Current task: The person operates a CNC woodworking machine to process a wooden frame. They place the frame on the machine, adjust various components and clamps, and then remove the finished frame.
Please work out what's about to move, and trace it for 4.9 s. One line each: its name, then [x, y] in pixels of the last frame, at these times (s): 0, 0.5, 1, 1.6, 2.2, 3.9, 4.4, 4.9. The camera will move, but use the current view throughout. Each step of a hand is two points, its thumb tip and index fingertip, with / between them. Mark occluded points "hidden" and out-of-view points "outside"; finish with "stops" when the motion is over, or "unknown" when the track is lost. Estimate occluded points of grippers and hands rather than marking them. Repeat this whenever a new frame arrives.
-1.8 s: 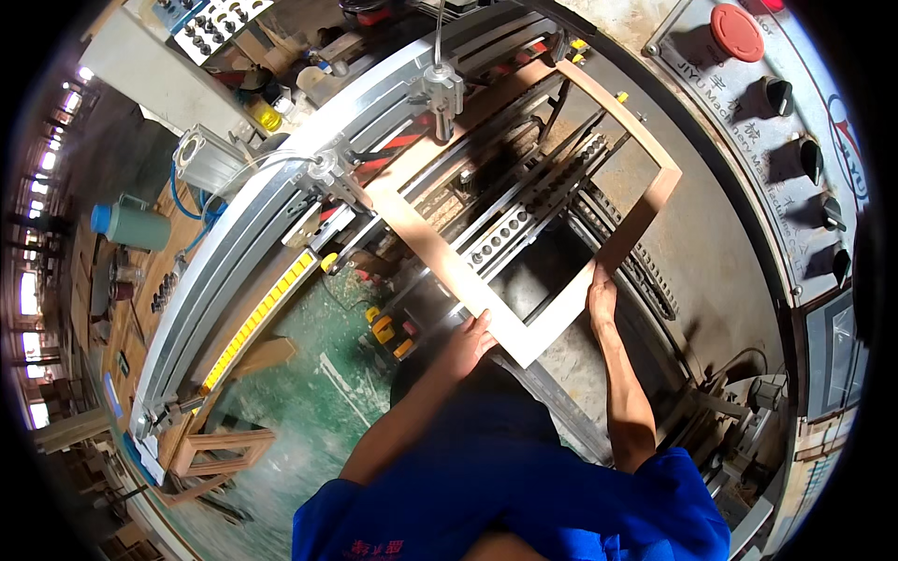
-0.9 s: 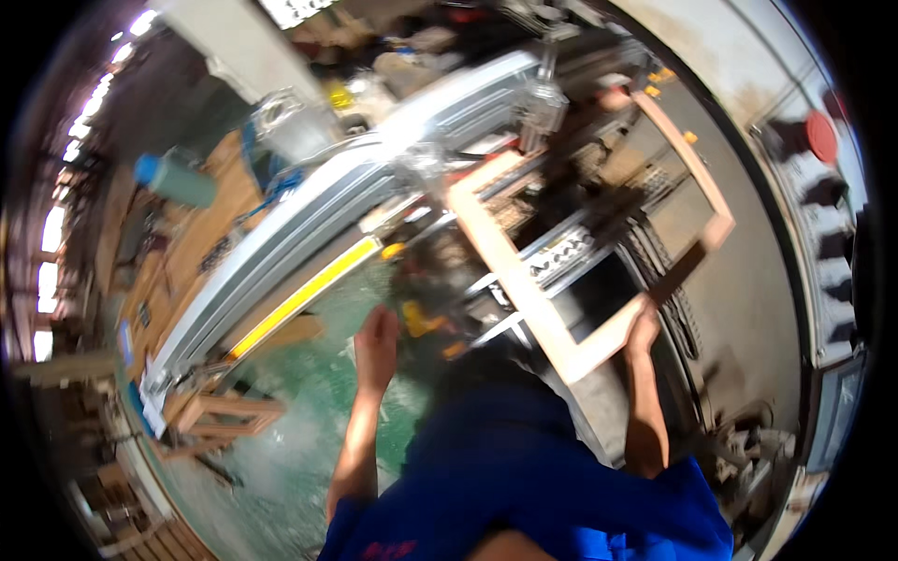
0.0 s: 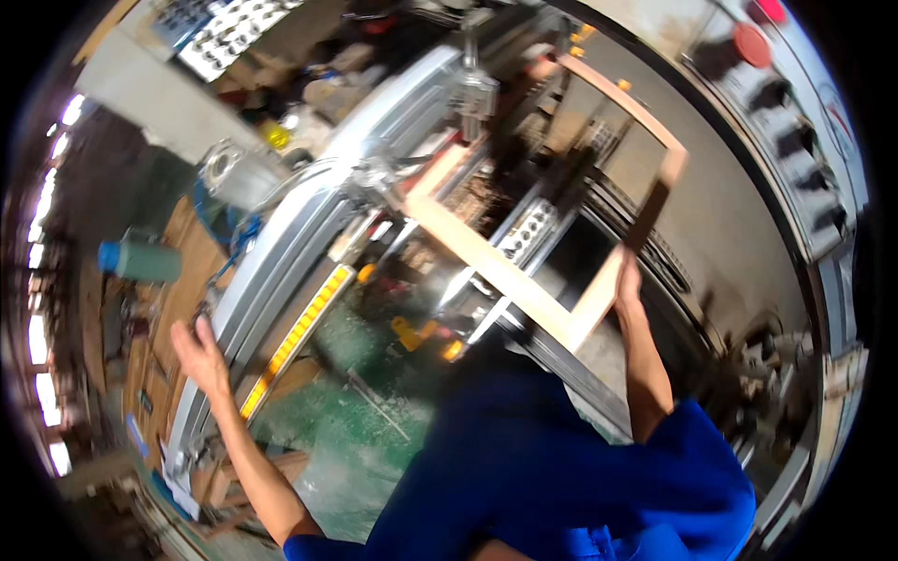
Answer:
rectangular wooden frame: [550, 199] [575, 199] [549, 221] [437, 335] [447, 331] [423, 365] [423, 357] [433, 347]
left hand: [203, 320]/[183, 319] [208, 311]/[192, 311] [226, 287]/[209, 282] [210, 290]/[201, 280] [204, 287]/[198, 279] [208, 274]/[193, 247] [348, 429]/[325, 416] [385, 444]/[396, 437]
right hand: [635, 250]/[618, 255] [641, 249]/[624, 243] [624, 278]/[611, 274] [487, 419]/[480, 409] [494, 411]/[492, 401] [504, 409]/[498, 429] [505, 401]/[498, 422] [492, 412]/[483, 414]

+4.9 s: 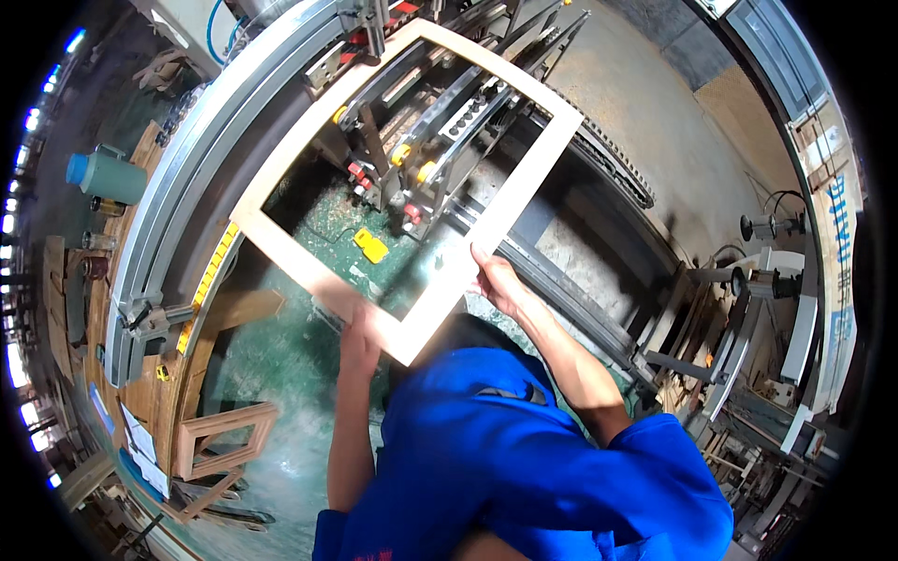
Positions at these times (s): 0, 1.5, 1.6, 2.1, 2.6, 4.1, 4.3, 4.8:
rectangular wooden frame: [404, 180] [369, 438] [362, 444] [288, 488] [253, 493] [222, 435] stops
left hand: [358, 310]/[370, 304] [354, 549]/[359, 539] [346, 553]/[350, 543] [254, 521]/[257, 519] [215, 499]/[219, 500] [277, 480]/[275, 479] [266, 465]/[259, 460] [190, 395]/[179, 386]
right hand: [475, 246]/[464, 260] [360, 368]/[363, 368] [339, 374]/[344, 375] [283, 386]/[292, 381] [261, 369]/[269, 367] [240, 429]/[248, 425] [269, 429]/[276, 425] [385, 464]/[386, 458]

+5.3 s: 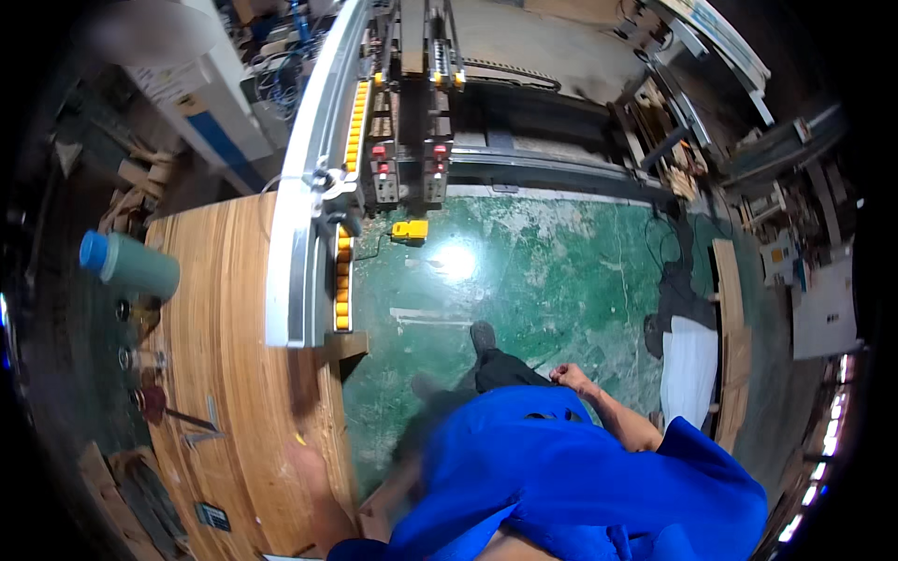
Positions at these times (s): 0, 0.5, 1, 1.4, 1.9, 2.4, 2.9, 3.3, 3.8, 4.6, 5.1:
sliding drill carriage with rails: [441, 77] [441, 77] [441, 77] [431, 60] [420, 74] [425, 79] [444, 78] [473, 82] [506, 87] [529, 82] [529, 82]
left hand: [306, 436]/[295, 437] [366, 425]/[358, 429] [425, 342]/[417, 341] [400, 260]/[391, 258] [500, 267]/[489, 268] [579, 276]/[573, 288] [553, 263]/[549, 265] [522, 255]/[523, 260] [451, 220]/[457, 224] [254, 88]/[230, 104] [257, 81]/[225, 111]
right hand: [552, 376]/[552, 377] [542, 290]/[544, 295] [486, 124]/[485, 118] [461, 83]/[456, 78] [439, 103]/[437, 104] [447, 100]/[447, 103] [484, 100]/[484, 100] [508, 103]/[508, 103] [541, 104]/[543, 104] [430, 45]/[432, 50] [373, 61]/[369, 58]

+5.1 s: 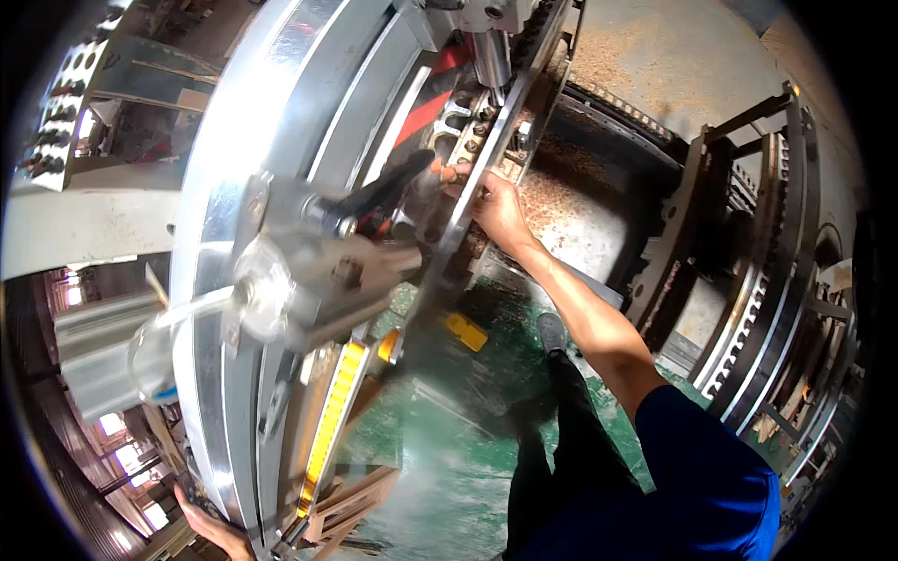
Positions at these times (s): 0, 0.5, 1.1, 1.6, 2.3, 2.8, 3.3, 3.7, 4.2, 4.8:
orange drill bit: [446, 171] [439, 177] [483, 210] [486, 468] hidden hidden hidden hidden hidden hidden
left hand: [184, 504]/[174, 483] [163, 495]/[160, 481] [189, 501]/[186, 487] [184, 498]/[200, 490] [191, 498]/[206, 485] [195, 502]/[207, 486] [191, 502]/[203, 484] [185, 491]/[191, 473] [188, 477]/[183, 454] [182, 490]/[199, 482]
right hand: [461, 189]/[455, 170] [448, 189]/[447, 173] [483, 233]/[484, 214] [485, 468]/[481, 435] unknown

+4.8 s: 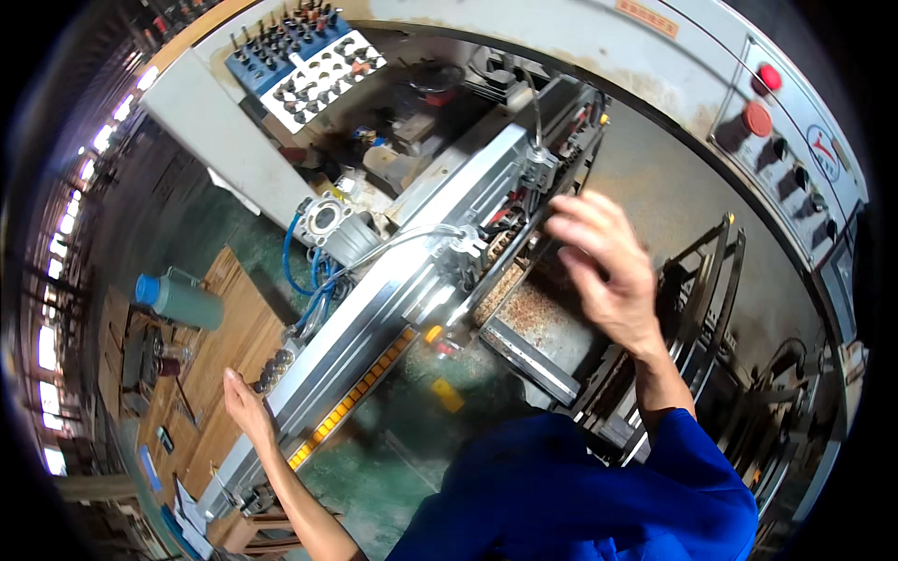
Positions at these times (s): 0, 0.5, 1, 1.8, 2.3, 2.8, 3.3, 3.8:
dark steel drill bit: hidden hidden hidden outside outside [282, 49] [574, 269] [554, 248]
left hand: [231, 373]/[243, 380] [237, 366]/[246, 368] [247, 373]/[257, 384] [249, 376]/[260, 375] [244, 368]/[246, 370] [250, 366]/[252, 373] [326, 415]/[320, 411] [480, 324]/[470, 320]

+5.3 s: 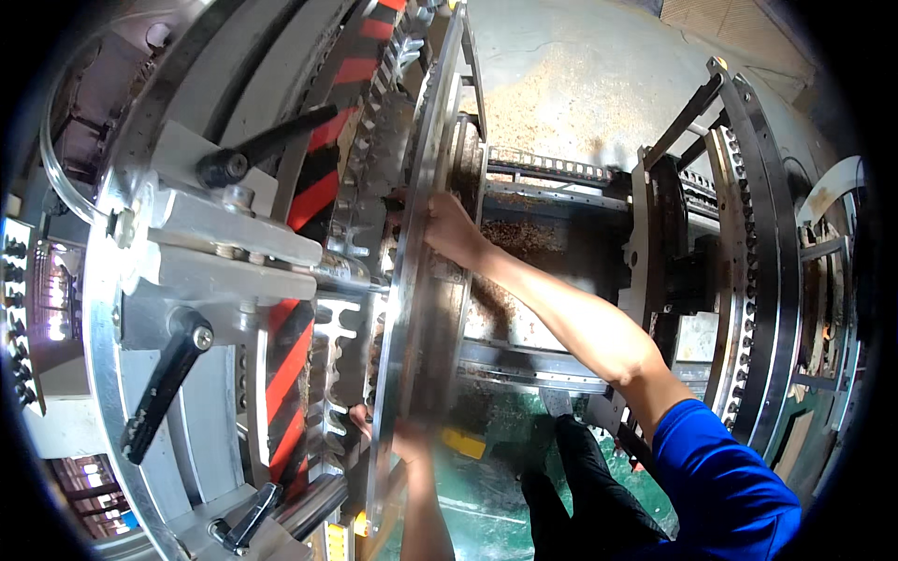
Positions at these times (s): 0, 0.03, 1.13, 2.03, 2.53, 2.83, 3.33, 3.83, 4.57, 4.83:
dark steel drill bit: [394, 205] [393, 205] [374, 200] hidden hidden hidden hidden hidden hidden hidden
left hand: [380, 411]/[355, 406] [381, 412]/[355, 408] [372, 435]/[354, 428] [388, 400]/[362, 391] [400, 449]/[390, 436] [358, 411]/[363, 386] [368, 411]/[350, 390] [370, 414]/[353, 391] stops
right hand: [405, 219]/[399, 209] [405, 220]/[398, 209] [394, 219]/[401, 216] [465, 313]/[470, 296] [480, 441]/[472, 432] [435, 416]/[430, 410] [422, 396]/[418, 395] [423, 395]/[418, 398] [425, 399]/[422, 407] [421, 403]/[415, 402]

